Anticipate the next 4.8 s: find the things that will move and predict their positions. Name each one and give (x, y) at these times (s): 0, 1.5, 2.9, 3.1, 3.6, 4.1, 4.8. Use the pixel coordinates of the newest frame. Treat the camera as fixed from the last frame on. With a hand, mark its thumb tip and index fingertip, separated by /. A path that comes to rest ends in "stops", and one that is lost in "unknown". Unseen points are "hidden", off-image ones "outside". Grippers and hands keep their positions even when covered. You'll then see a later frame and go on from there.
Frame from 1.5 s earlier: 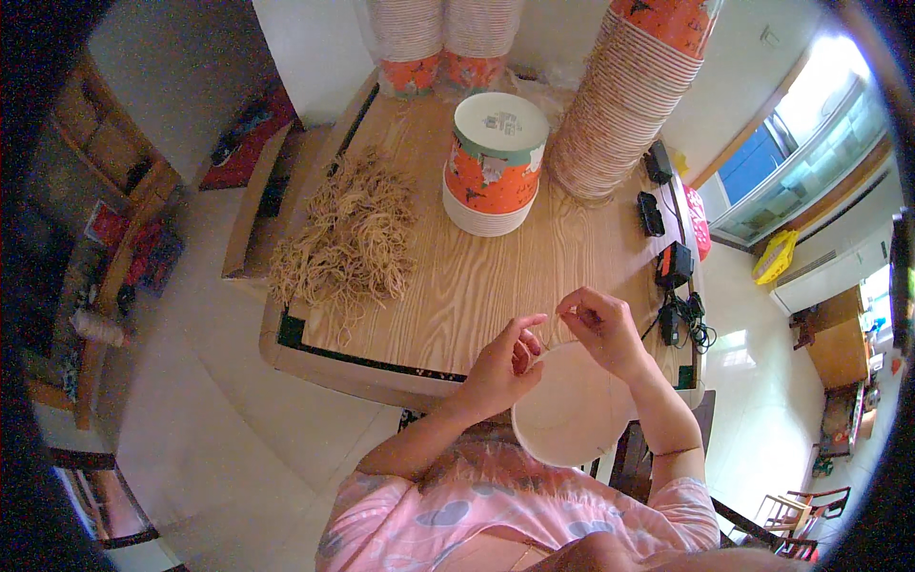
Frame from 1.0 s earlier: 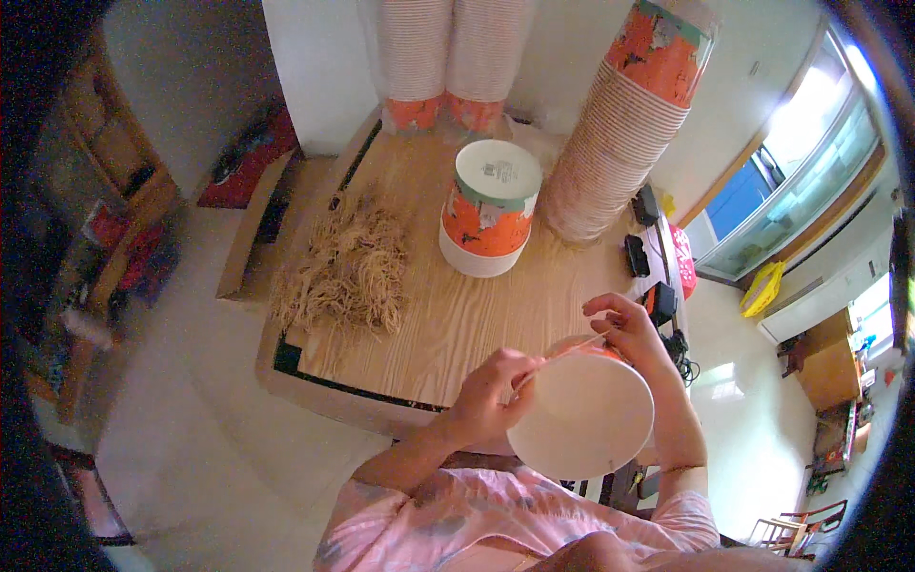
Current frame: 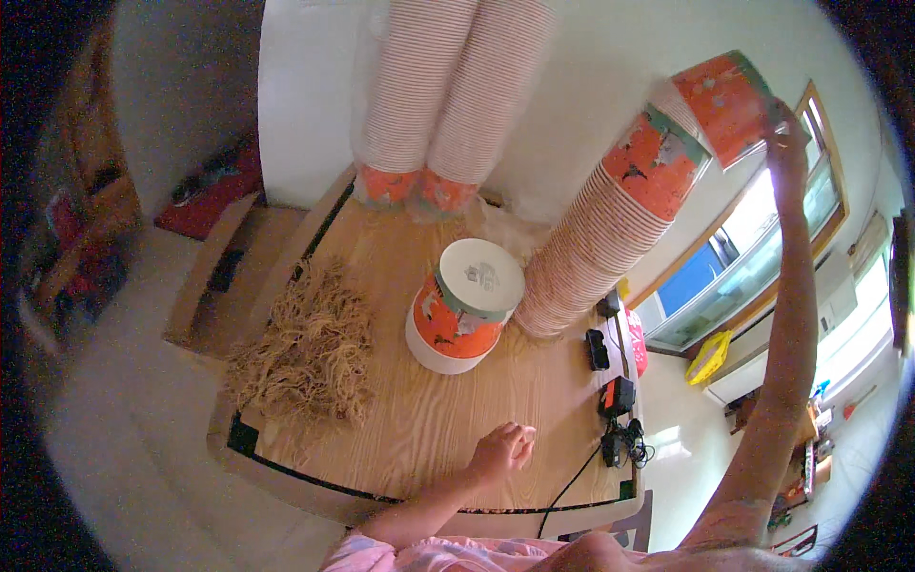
orange and green paper bucket: (723, 107) (670, 154) (671, 172) stops
orange and green paper bucket: (467, 297) (467, 297) (467, 297) (467, 297) (467, 298) (466, 299) (579, 223)
left hand: (535, 446)/(537, 433) (539, 455)/(535, 451) (466, 424)/(463, 419) (448, 394)/(447, 381) (463, 387)/(464, 368) (464, 386)/(463, 374) (459, 382)/(456, 368)
right hand: (785, 128)/(792, 107) (727, 171)/(724, 142) (544, 370)/(554, 348) (509, 322)/(518, 297) (497, 309)/(498, 299) (497, 301)/(495, 297) (675, 242)/(665, 224)

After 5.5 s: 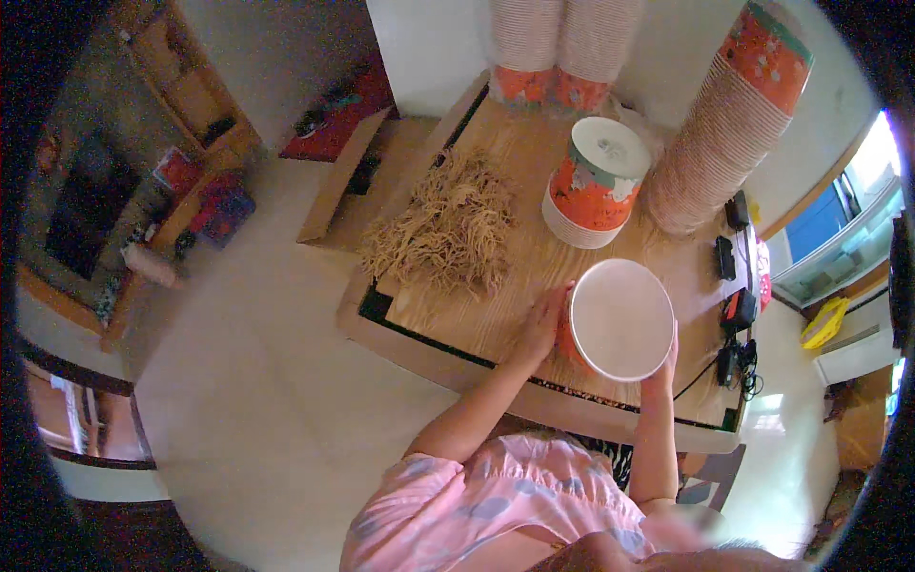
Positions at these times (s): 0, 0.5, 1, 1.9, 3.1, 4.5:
orange and green paper bucket: (618, 320) (602, 310) (606, 313) (613, 324) (615, 317) hidden
left hand: (560, 293)/(570, 287) (514, 358)/(511, 338) (515, 359)/(515, 340) (518, 364)/(517, 345) (523, 364)/(522, 339) (525, 397)/(541, 372)
right hand: (658, 322)/(658, 309) (649, 321)/(656, 312) (656, 316)/(653, 308) (670, 304)/(652, 298) (656, 306)/(647, 298) unknown

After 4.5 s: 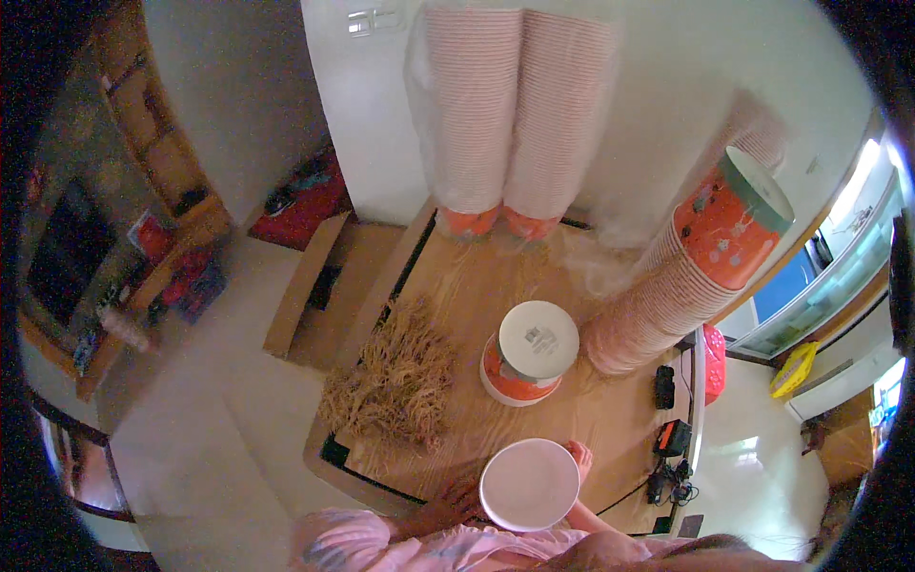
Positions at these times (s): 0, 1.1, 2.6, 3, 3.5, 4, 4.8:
strand of tan twine: hidden hidden hidden hidden (368, 399) (396, 413) (376, 388)
left hand: (468, 517)/(480, 499) (434, 519)/(428, 502) (423, 477)/(416, 467) (414, 458)/(408, 449) (320, 362)/(317, 357) (396, 417)/(393, 415) (315, 347)/(319, 346)

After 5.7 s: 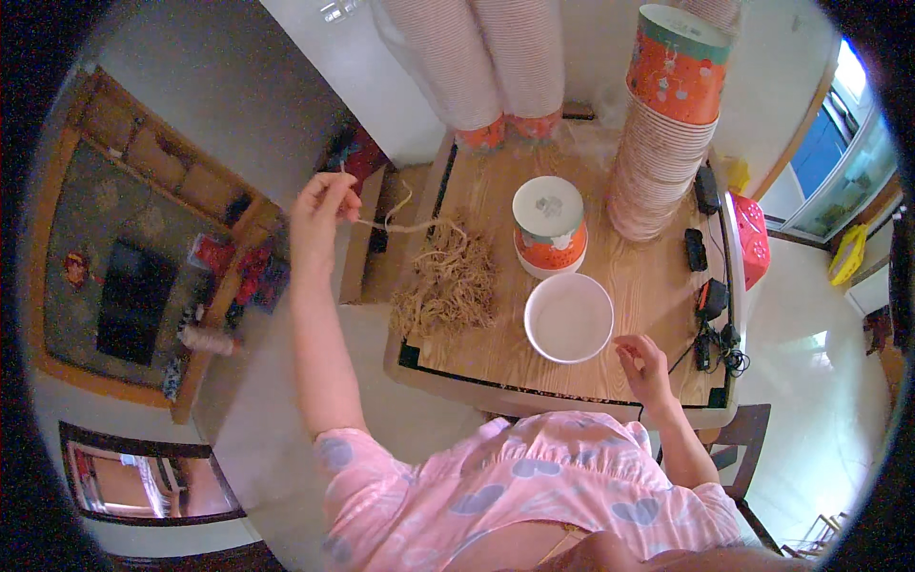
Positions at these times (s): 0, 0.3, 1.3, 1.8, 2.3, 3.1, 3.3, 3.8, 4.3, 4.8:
strand of tan twine: (399, 227) (441, 261) (551, 369) (575, 377) (588, 361) (606, 331) stops
left hand: (349, 179)/(357, 184) (407, 208)/(415, 212) (541, 370)/(540, 371) (570, 382)/(569, 378) (582, 363)/(582, 360) (592, 327)/(589, 326) stops
right hand: (623, 351)/(619, 342) (539, 316)/(531, 299) (569, 380)/(561, 363) (582, 382)/(580, 365) (592, 363)/(593, 368) (616, 341)/(614, 336) (612, 342)/(611, 335) (610, 336)/(608, 330) stops

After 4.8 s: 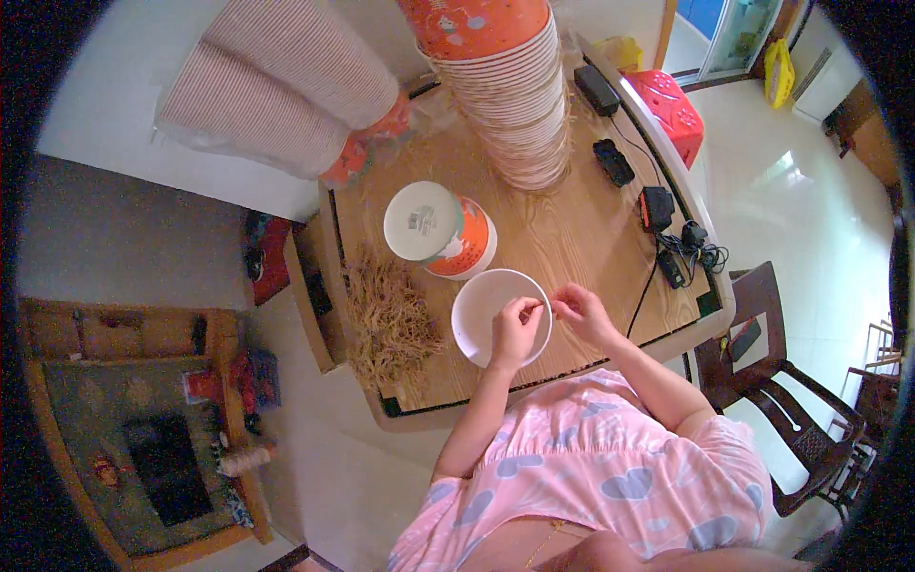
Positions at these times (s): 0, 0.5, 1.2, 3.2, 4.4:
orange and green paper bucket: (500, 317) (500, 317) (491, 309) (490, 300) (539, 366)
strand of tan twine: (549, 306) (557, 323) (541, 333) (528, 341) (520, 303)
left hand: (539, 306)/(537, 305) (553, 323)/(546, 330) (529, 348)/(543, 345) (537, 357)/(533, 354) (514, 300)/(510, 297)
right hand: (553, 303)/(554, 305) (562, 311)/(565, 322) (558, 332)/(561, 332) (540, 343)/(543, 345) (526, 299)/(529, 299)

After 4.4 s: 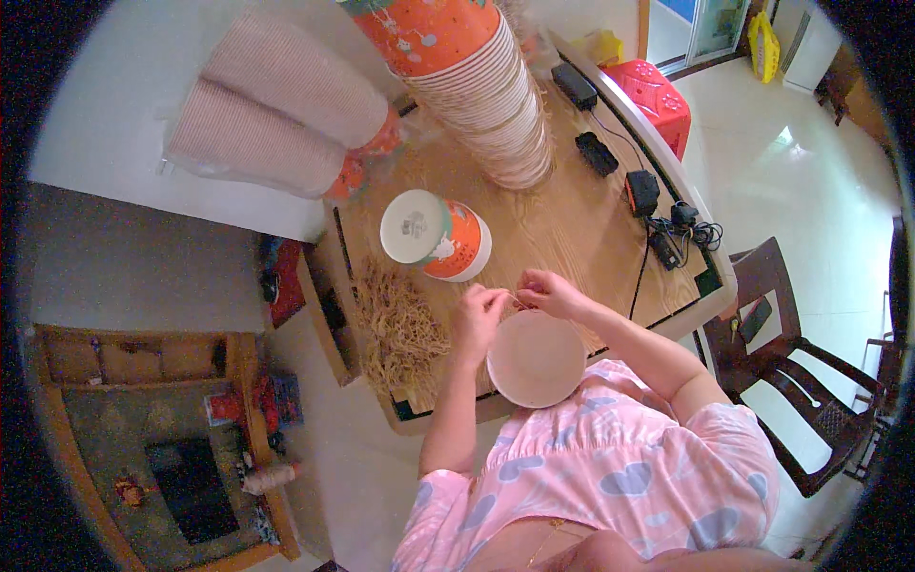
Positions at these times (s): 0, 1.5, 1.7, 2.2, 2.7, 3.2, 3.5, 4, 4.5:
orange and green paper bucket: (536, 359) (571, 345) stops
strand of tan twine: (512, 299) (522, 314) (518, 314) (520, 319) (521, 315) (523, 305) (519, 306) (517, 313) (517, 314)
left hand: (504, 296)/(501, 295) (521, 313)/(521, 318) (512, 314)/(513, 312) (510, 322)/(511, 321) (504, 326)/(512, 323) (522, 313)/(520, 308) (509, 309)/(512, 307) stops
right hand: (517, 295)/(521, 295) (524, 292)/(528, 288) (526, 298)/(530, 295) (526, 298)/(531, 295) (527, 293)/(531, 291) (525, 295)/(530, 292) (525, 304)/(529, 298) (525, 311)/(531, 304) (525, 317)/(529, 311)

